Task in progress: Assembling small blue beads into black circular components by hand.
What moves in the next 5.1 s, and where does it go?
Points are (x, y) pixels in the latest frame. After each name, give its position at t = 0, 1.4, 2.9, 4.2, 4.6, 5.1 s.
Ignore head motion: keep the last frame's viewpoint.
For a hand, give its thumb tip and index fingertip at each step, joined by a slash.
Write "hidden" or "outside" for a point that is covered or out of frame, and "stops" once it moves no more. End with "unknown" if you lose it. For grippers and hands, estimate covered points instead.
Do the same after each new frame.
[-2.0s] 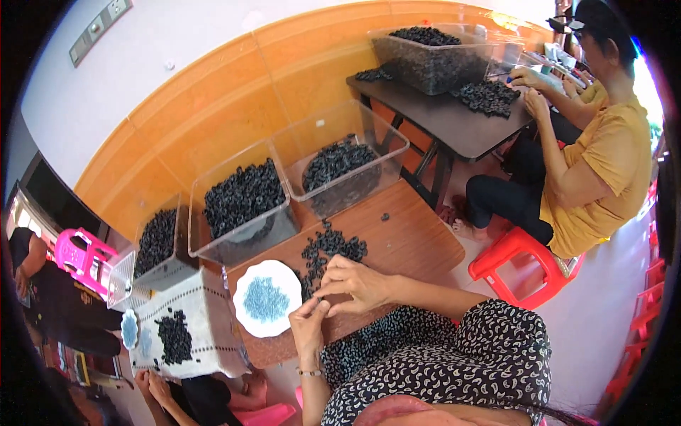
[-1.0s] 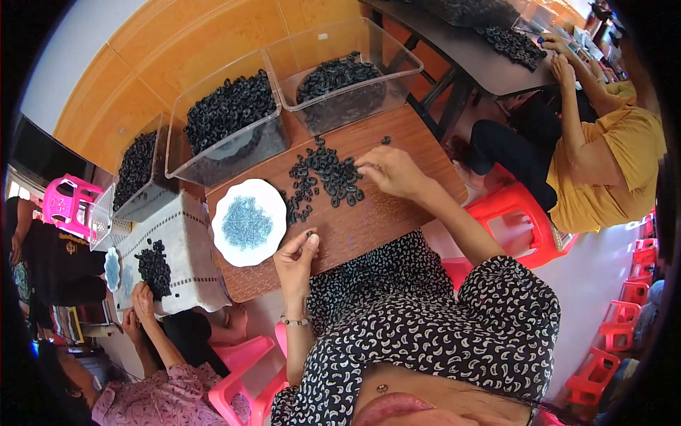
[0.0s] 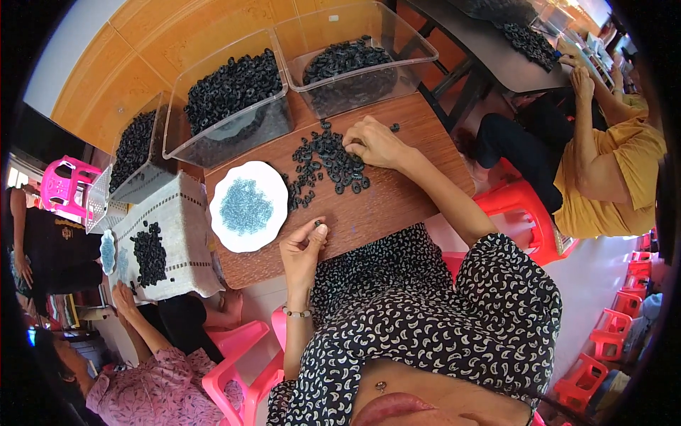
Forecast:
black oval plastic component: (318, 224) (338, 204) (362, 205) hidden hidden hidden
small black plastic insert: hidden (342, 201) (363, 203) hidden hidden hidden
left hand: (324, 226)/(323, 217) (345, 209)/(340, 194) (363, 210)/(360, 194) (340, 205)/(340, 207) (342, 207)/(342, 209) (333, 206)/(327, 196)
right hand: (351, 149)/(349, 145) (350, 199)/(351, 196) (367, 193)/(345, 209) (348, 44)/(355, 32) (347, 145)/(339, 139) (338, 161)/(336, 153)

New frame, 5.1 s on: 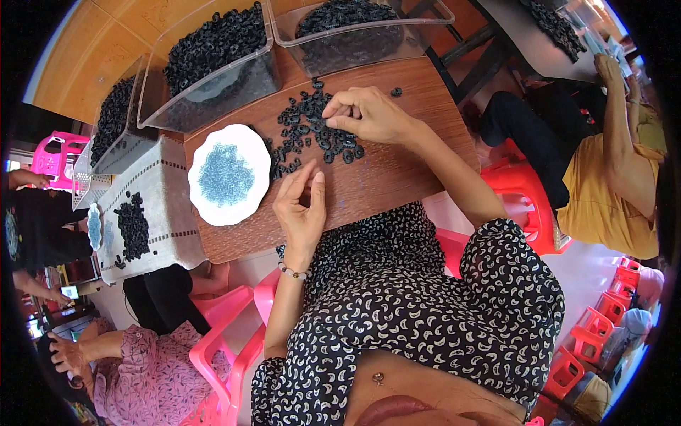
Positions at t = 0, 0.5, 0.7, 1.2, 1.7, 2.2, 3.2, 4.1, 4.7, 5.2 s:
black oval plastic component: (326, 121) (305, 178) (301, 184) (300, 194) (303, 196) (303, 194) (273, 176) (297, 178) (297, 187) (311, 187)
left hand: (322, 176)/(317, 164) (313, 184)/(301, 166) (309, 188)/(299, 175) (311, 198)/(298, 185) (313, 198)/(301, 188) (313, 197)/(302, 187) (283, 180)/(269, 165) (306, 186)/(292, 170) (313, 189)/(302, 174) (323, 193)/(313, 180)
right hand: (331, 125)/(329, 117) (310, 173)/(313, 166) (301, 141)/(303, 133) (259, 149)/(252, 144) (221, 176)/(207, 170) (232, 169)/(224, 170) (267, 165)/(253, 154) (300, 173)/(286, 169) (318, 187)/(296, 183) (362, 128)/(354, 124)

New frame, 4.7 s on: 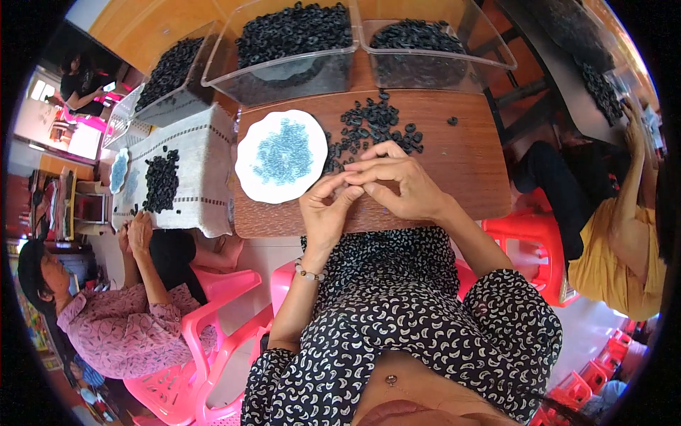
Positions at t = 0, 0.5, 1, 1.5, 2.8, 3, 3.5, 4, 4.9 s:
black oval plastic component: (347, 183) (358, 187) (370, 195) (370, 196) (379, 194) (381, 195) (384, 198) (389, 193) (403, 198)
small black plastic insert: hidden hidden hidden hidden (387, 191) (388, 193) (387, 197) (391, 191) (405, 197)
left hand: (360, 189)/(353, 173) (368, 195)/(361, 181) (380, 204)/(373, 188) (379, 204)/(372, 190) (384, 202)/(382, 183) (384, 201)/(384, 183) (383, 204)/(385, 187) (388, 199)/(388, 183) (399, 206)/(407, 187)
right hand: (368, 187)/(349, 178) (417, 144)/(409, 140) (426, 145)/(424, 137) (419, 154)/(422, 144) (395, 192)/(393, 191) (394, 193)/(393, 192) (394, 195)/(397, 197) (399, 190)/(398, 187) (416, 191)/(385, 195)

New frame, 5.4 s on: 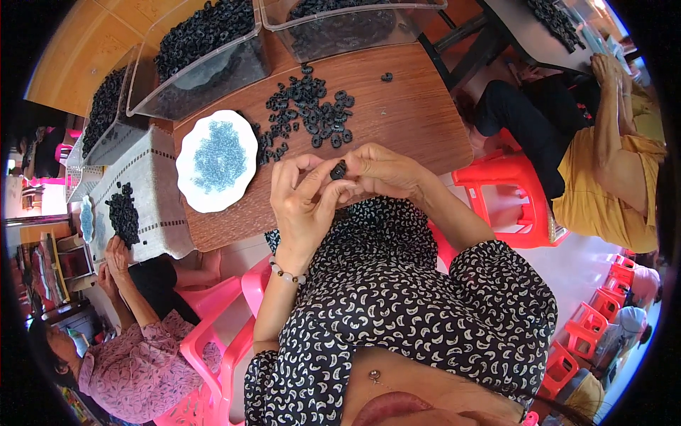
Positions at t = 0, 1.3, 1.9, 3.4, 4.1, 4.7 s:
black oval plastic component: hidden hidden hidden (325, 123) (297, 163) (277, 175)
left hand: (342, 183)/(335, 161) (313, 165)/(315, 168) (317, 166)/(318, 170) (315, 164)/(314, 158) (303, 169)/(290, 150) (283, 180)/(272, 168)
right hand: (351, 157)/(327, 179) (374, 16)/(379, 13) (363, 110)/(359, 96) (332, 126)/(332, 119) (300, 156)/(299, 167) (251, 144)/(249, 137)

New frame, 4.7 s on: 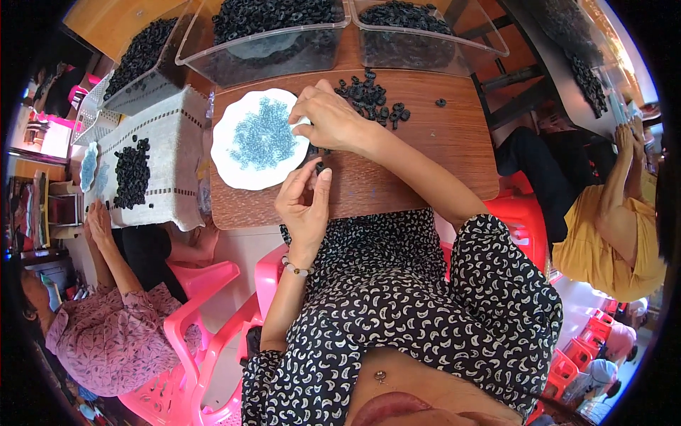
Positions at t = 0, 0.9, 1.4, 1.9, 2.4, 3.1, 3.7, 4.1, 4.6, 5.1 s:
black oval plastic component: (320, 167) (315, 165) (295, 153) (328, 164) (349, 173) (342, 174) (345, 174) (355, 171) (363, 174) (369, 179)
small black plastic insert: hidden hidden hidden hidden hidden hidden hidden (374, 162) (368, 172) (371, 179)
left hand: (326, 173)/(317, 159) (322, 170)/(314, 157) (304, 158)/(294, 145) (331, 170)/(328, 154) (356, 180)/(351, 159) (351, 180)/(344, 166) (353, 180)/(346, 167) (362, 178)/(358, 160) (366, 179)/(366, 162) (365, 185)/(371, 169)
right hand: (296, 131)/(295, 124) (294, 122)/(296, 117) (307, 138)/(309, 132) (344, 162)/(348, 155) (369, 168)/(371, 159) (401, 135)/(400, 127) (392, 127)/(388, 121) (382, 163)/(374, 161) (377, 175)/(375, 171) (379, 180)/(386, 179)

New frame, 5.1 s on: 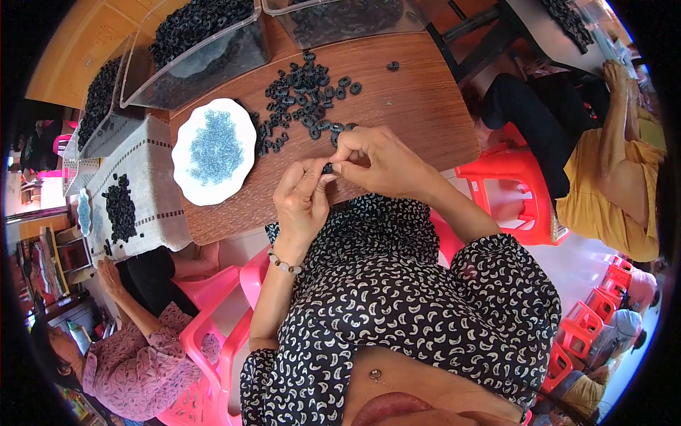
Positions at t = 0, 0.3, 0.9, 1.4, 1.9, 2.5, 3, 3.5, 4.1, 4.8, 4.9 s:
black oval plastic component: (328, 168) (331, 166) (338, 156) (339, 153) (330, 151) (318, 154) hidden hidden hidden hidden hidden
small black plastic insert: (330, 167) (332, 165) (340, 153) (341, 152) (332, 149) (318, 154) hidden hidden hidden hidden hidden
left hand: (327, 174)/(327, 157) (329, 173)/(330, 156) (338, 164)/(338, 144) (342, 162)/(340, 142) (338, 165)/(326, 145) (326, 164)/(314, 152) (310, 156)/(311, 162) (313, 159)/(311, 169) (322, 161)/(319, 165) stops
right hand: (336, 168)/(345, 164) (342, 166)/(346, 162) (349, 144)/(320, 159) (349, 144)/(323, 159) (348, 127)/(332, 152) (324, 155)/(328, 150) (325, 135)/(333, 129) (315, 103)/(324, 99) outside (300, 72)/(293, 69) (283, 79)/(276, 76)

